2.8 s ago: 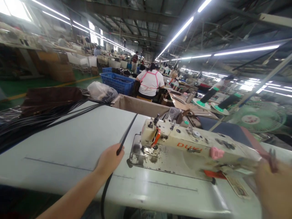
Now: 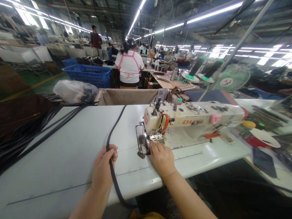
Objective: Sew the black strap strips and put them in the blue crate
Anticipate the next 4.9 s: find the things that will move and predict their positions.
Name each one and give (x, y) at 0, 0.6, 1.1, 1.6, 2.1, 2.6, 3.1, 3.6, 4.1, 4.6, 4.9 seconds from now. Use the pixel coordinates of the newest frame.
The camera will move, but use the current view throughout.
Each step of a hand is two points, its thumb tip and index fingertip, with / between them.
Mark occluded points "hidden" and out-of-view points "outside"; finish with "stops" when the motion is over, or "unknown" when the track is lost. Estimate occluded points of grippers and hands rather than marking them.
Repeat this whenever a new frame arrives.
long black strap: (110, 162) (111, 161) (111, 161) (112, 161) (112, 163) (113, 163) (112, 161) (112, 160) (113, 161) (108, 156) (94, 171)
small thread snips: (148, 141) (149, 141) (148, 142) (146, 146) (146, 148) (141, 140) (142, 146) (175, 131) (182, 129) (177, 144) (164, 152)
left hand: (115, 148)/(116, 147) (116, 149)/(116, 148) (116, 148)/(116, 147) (117, 149)/(117, 147) (117, 148)/(117, 146) (117, 148)/(117, 146) (117, 148)/(117, 147) (117, 148)/(117, 147) (117, 148)/(117, 146) (113, 154)/(114, 148) (103, 170)/(104, 164)
right hand: (151, 145)/(151, 143) (152, 145)/(151, 142) (151, 146)/(150, 145) (146, 151)/(145, 147) (150, 151)/(146, 147) (145, 141)/(143, 141) (147, 145)/(144, 144) (178, 132)/(175, 130) (179, 128)/(178, 130) (175, 145)/(177, 148) (164, 154)/(164, 158)

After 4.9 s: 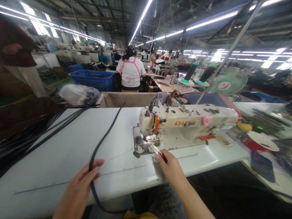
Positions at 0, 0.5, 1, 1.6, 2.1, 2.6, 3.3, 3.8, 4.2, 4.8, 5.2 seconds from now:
long black strap: (91, 167) (101, 174) (113, 171) (117, 171) (104, 171) (115, 172) (116, 172) (115, 173) (118, 174) (122, 174) (117, 173)
small thread snips: (158, 152) (135, 164) (127, 170) (125, 164) (127, 164) (124, 166) (124, 166) (126, 167) (132, 166) stops
left hand: (99, 166)/(100, 161) (108, 173)/(111, 165) (119, 171)/(121, 168) (123, 175)/(124, 167) (109, 170)/(109, 166) (115, 175)/(118, 166) (116, 175)/(120, 166) (115, 176)/(120, 168) (118, 177)/(123, 166) (121, 178)/(125, 169) (117, 176)/(122, 167)
right hand: (158, 154)/(158, 158) (136, 166)/(135, 165) (129, 171)/(130, 174) (126, 167)/(127, 168) (128, 166)/(129, 168) (126, 167)/(128, 171) (127, 169)/(128, 172) (126, 170)/(128, 175) (126, 168)/(127, 169) (127, 166)/(125, 170) (130, 166)/(131, 170)

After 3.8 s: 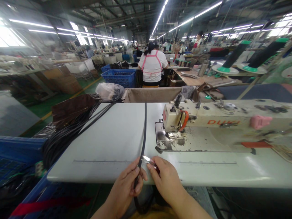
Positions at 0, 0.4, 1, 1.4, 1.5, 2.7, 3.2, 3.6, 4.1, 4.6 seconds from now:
long black strap: (140, 164) (142, 165) (145, 166) (142, 164) (142, 164) (166, 157) (172, 151) (170, 150) stops
small thread snips: (149, 161) (155, 161) (156, 161) (154, 159) (153, 162) (175, 194) (182, 180) (181, 178) (180, 168) (180, 166)
left hand: (140, 167)/(144, 161) (143, 169)/(146, 159) (145, 169)/(148, 162) (142, 167)/(145, 159) (142, 167)/(145, 160) (159, 156)/(157, 162) (182, 175)/(189, 159) (169, 176)/(170, 155) (152, 153)/(145, 139) (157, 148)/(151, 134)
right hand: (149, 163)/(151, 168) (150, 161)/(150, 163) (150, 160)/(149, 163) (153, 160)/(155, 165) (153, 162)/(156, 169) (168, 176)/(161, 167) (175, 166)/(170, 155) (173, 167)/(168, 155) (174, 160)/(169, 151) (175, 157)/(170, 151)

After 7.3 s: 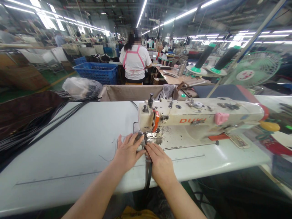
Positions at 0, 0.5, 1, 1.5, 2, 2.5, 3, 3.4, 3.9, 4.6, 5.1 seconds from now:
long black strap: (146, 142) (147, 145) (147, 145) (149, 151) (149, 152) (147, 148) (146, 142) (145, 136) (144, 135) (142, 133) (138, 123)
small thread snips: hidden hidden hidden (200, 115) (207, 118) (171, 155) stops
left hand: (143, 148)/(144, 136) (142, 152)/(140, 136) (141, 152)/(148, 145) (138, 151)/(147, 146) (142, 153)/(147, 145) (143, 153)/(147, 145) (140, 154)/(147, 145) (141, 148)/(146, 141) (138, 144)/(146, 139) (135, 139)/(144, 137) (144, 129)/(148, 127)
right hand: (151, 154)/(145, 145) (150, 160)/(146, 151) (154, 161)/(145, 152) (196, 112)/(196, 101) (199, 109)/(198, 103) (168, 149)/(167, 153) stops

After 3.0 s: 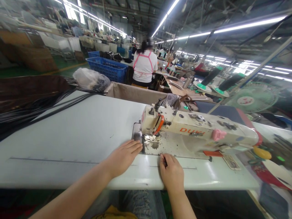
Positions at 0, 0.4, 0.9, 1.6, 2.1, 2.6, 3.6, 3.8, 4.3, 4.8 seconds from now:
long black strap: (143, 144) (144, 138) (142, 136) (141, 134) (139, 124) (137, 116) (126, 132) (126, 139) (124, 147) (137, 174)
left hand: (135, 154)/(144, 147) (137, 148)/(143, 143) (135, 145)/(143, 141) (133, 139)/(142, 138) (143, 131)/(147, 130) (140, 134)/(142, 134) (140, 149)/(142, 143) (142, 154)/(142, 143) (143, 160)/(142, 144) (134, 181)/(140, 165)

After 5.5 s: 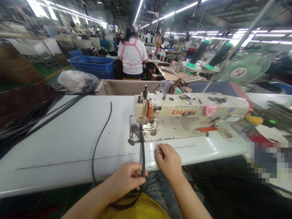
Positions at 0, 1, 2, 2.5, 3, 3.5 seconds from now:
long black strap: (143, 176) (150, 174) (149, 174) (151, 178) (152, 178) (139, 163)
small thread snips: (160, 152) (147, 159) (162, 156) (156, 159) (157, 159) (159, 162)
left hand: (147, 182)/(148, 178) (155, 188)/(155, 185) (151, 179)/(152, 181) (153, 175)/(152, 187) (152, 192)/(148, 193) (139, 183)/(142, 191)
right hand: (160, 149)/(157, 147) (145, 153)/(140, 146) (155, 153)/(152, 152) (146, 163)/(145, 148) (147, 161)/(147, 149) (155, 164)/(152, 161)

